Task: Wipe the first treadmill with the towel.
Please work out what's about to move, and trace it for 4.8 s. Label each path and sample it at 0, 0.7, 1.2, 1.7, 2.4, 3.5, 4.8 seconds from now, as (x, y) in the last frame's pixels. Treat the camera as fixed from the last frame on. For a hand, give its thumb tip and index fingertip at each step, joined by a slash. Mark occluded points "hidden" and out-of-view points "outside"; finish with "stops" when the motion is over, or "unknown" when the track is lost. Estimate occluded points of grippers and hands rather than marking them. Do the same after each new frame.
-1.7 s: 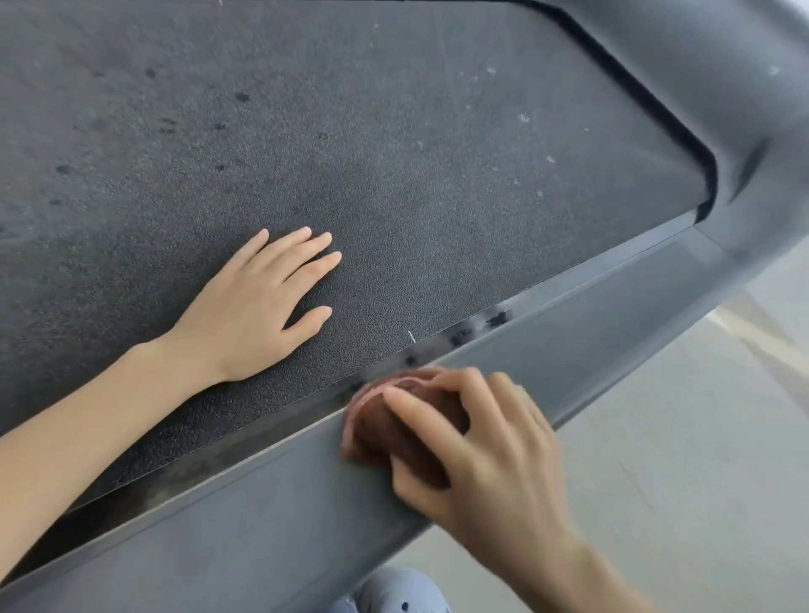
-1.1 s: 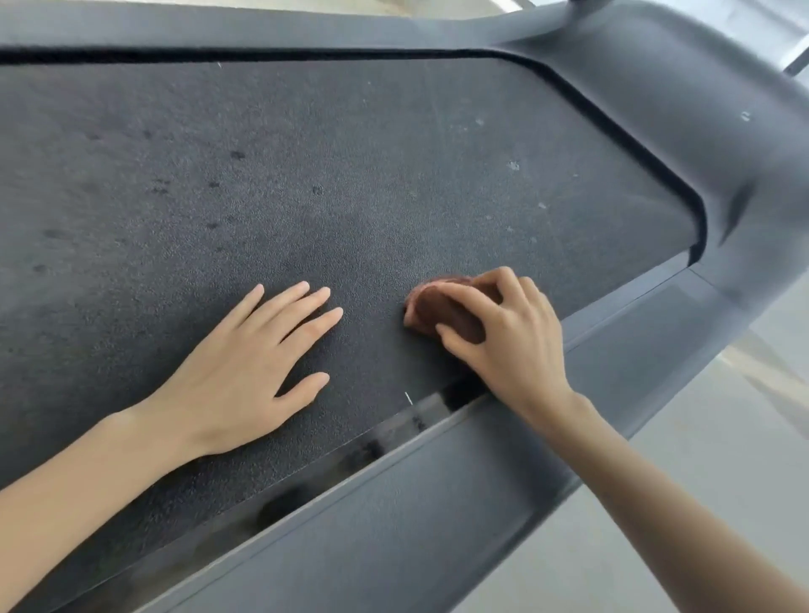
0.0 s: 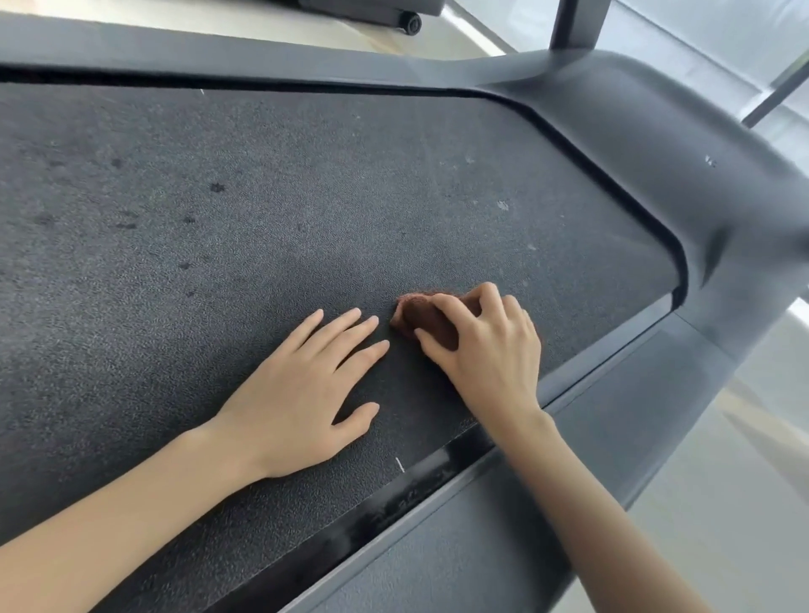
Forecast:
reddish-brown towel: (430, 319) (439, 313) (467, 304) (546, 217) (570, 214) (575, 187) (575, 241)
left hand: (376, 404)/(378, 350) (379, 401)/(388, 332) (397, 390)/(402, 329) (470, 322)/(477, 271) (529, 296)/(527, 264) (558, 266)/(555, 242) (540, 279)/(547, 248)
right hand: (426, 329)/(442, 309) (430, 323)/(453, 303) (457, 314)/(476, 296) (540, 221)/(559, 215) (565, 219)/(579, 212) (572, 192)/(587, 187) (572, 249)/(576, 232)

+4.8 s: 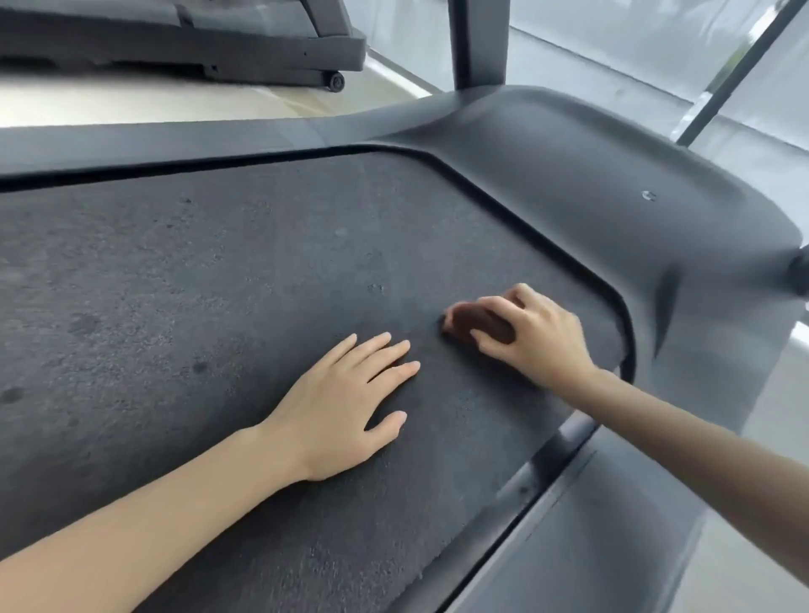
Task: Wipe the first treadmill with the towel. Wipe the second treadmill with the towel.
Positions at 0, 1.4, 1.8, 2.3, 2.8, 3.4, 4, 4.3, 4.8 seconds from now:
reddish-brown towel: (478, 322) (151, 462) outside hidden hidden hidden hidden hidden hidden
right hand: (475, 335)/(479, 309) (133, 503)/(141, 447) outside unknown

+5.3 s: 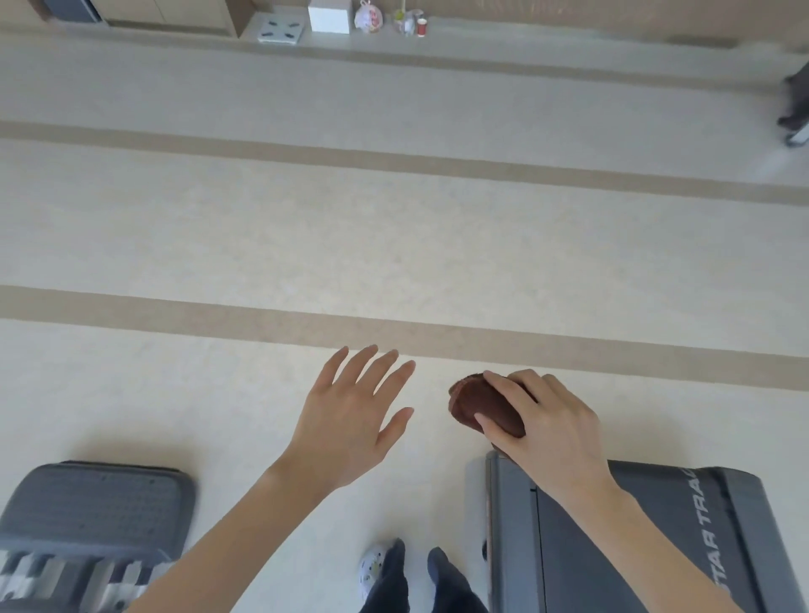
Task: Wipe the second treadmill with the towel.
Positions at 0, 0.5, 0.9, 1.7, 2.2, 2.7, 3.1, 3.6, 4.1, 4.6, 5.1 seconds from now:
reddish-brown towel: (487, 404) (546, 376) (626, 270) outside outside outside outside outside outside outside outside
left hand: (405, 403)/(400, 369) (462, 364)/(459, 333) (578, 238)/(571, 226) (777, 152)/(773, 160) outside outside outside outside outside outside outside
right hand: (488, 405)/(492, 376) (546, 381)/(566, 354) (624, 276)/(642, 253) outside outside outside outside outside outside outside outside

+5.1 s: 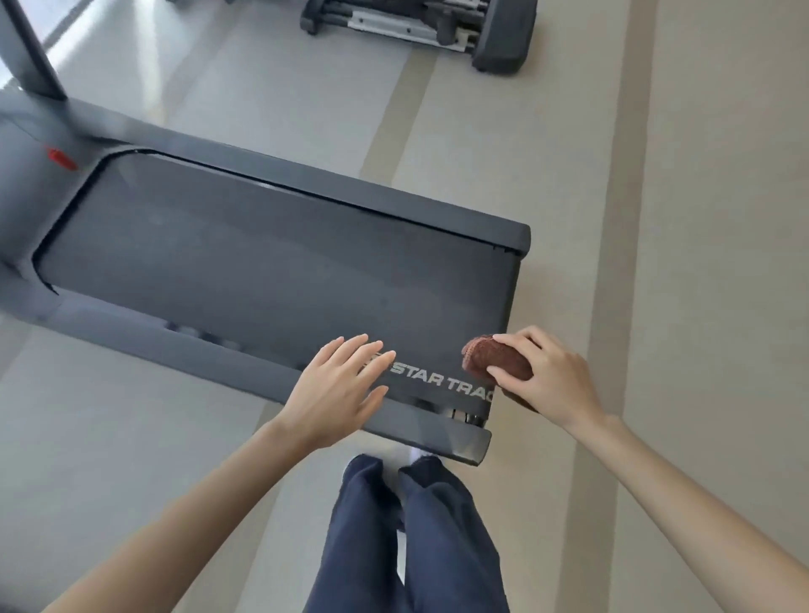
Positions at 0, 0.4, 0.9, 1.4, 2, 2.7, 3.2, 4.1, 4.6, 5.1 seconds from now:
reddish-brown towel: (497, 361) (466, 367) (440, 372) (433, 401) (449, 371) (462, 329) (454, 315) (429, 311) (425, 332) (413, 318)
left hand: (380, 389)/(387, 357) (410, 365)/(411, 351) (409, 369)/(412, 353) (410, 372)/(412, 353) (423, 363)/(423, 342) (426, 366)/(427, 346) (425, 366)/(427, 346) (410, 368)/(414, 354) (397, 365)/(402, 356) (384, 355)/(383, 338)
right hand: (492, 369)/(496, 341) (461, 371)/(465, 358) (437, 375)/(442, 366) (433, 405)/(432, 397) (444, 377)/(451, 368) (458, 333)/(466, 325) (451, 319)/(458, 311) (429, 309)/(426, 305) (420, 336)/(421, 329) (409, 322)/(411, 315)

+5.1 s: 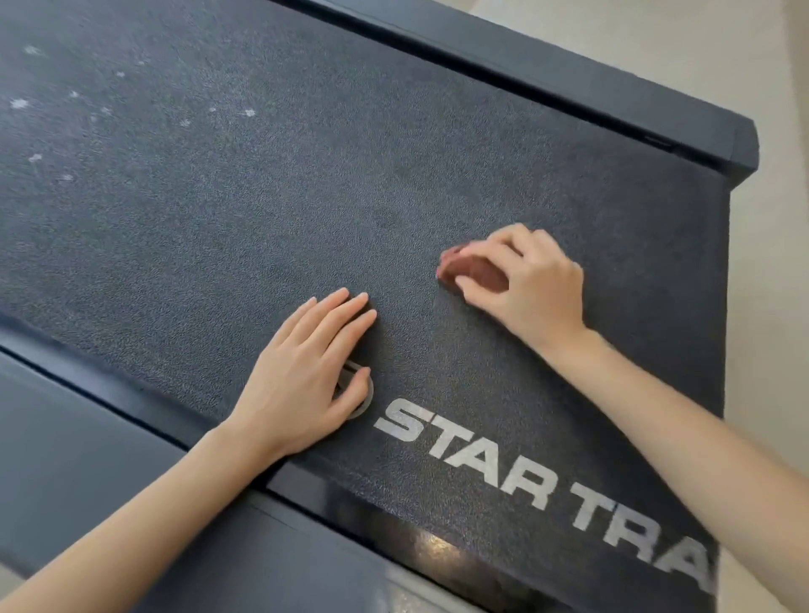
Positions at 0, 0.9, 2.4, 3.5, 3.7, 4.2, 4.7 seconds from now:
reddish-brown towel: (473, 269) (428, 376) (327, 151) (250, 208) (154, 339) (186, 209) (145, 305)
left hand: (367, 366)/(371, 314) (366, 365)/(366, 316) (256, 336)/(230, 278) (115, 290)/(127, 236) (71, 294)/(86, 239) (70, 298)/(82, 238) (67, 297)/(80, 237)
right hand: (460, 279)/(467, 260) (413, 385)/(420, 364) (315, 156)/(330, 138) (234, 215)/(252, 193) (138, 347)/(151, 323) (164, 210)/(186, 186) (131, 308)/(143, 285)

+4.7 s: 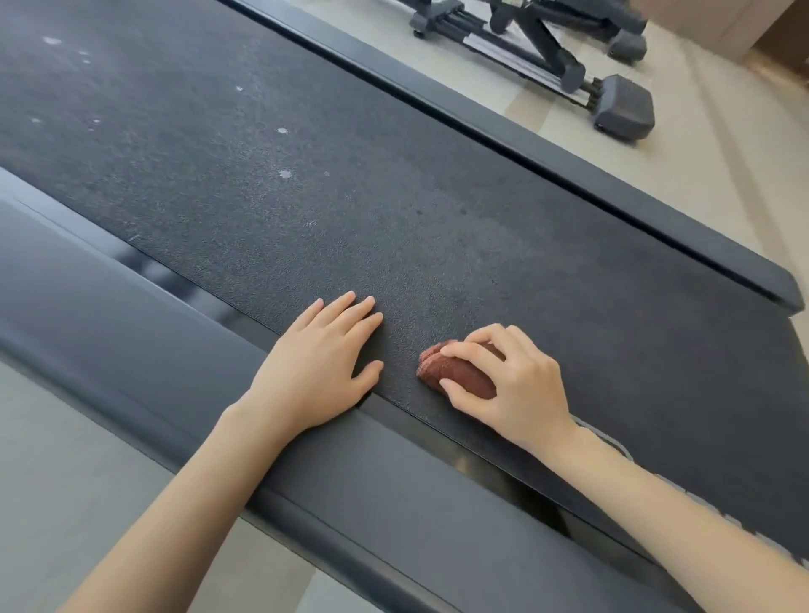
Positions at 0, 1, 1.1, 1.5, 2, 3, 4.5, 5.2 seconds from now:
reddish-brown towel: (456, 370) (472, 246) (468, 206) (390, 197) (369, 282) (362, 316) (319, 202) (322, 171)
left hand: (384, 355)/(385, 302) (416, 327)/(407, 283) (413, 328)/(405, 287) (403, 325)/(405, 296) (313, 302)/(288, 261) (262, 290)/(252, 250) (188, 247)/(201, 201) (257, 193)/(273, 173)
right hand: (446, 372)/(448, 352) (463, 251)/(467, 233) (460, 206)/(466, 191) (381, 198)/(386, 185) (364, 293)/(360, 270) (357, 329)/(353, 308) (309, 210)/(314, 188) (315, 175)/(320, 163)

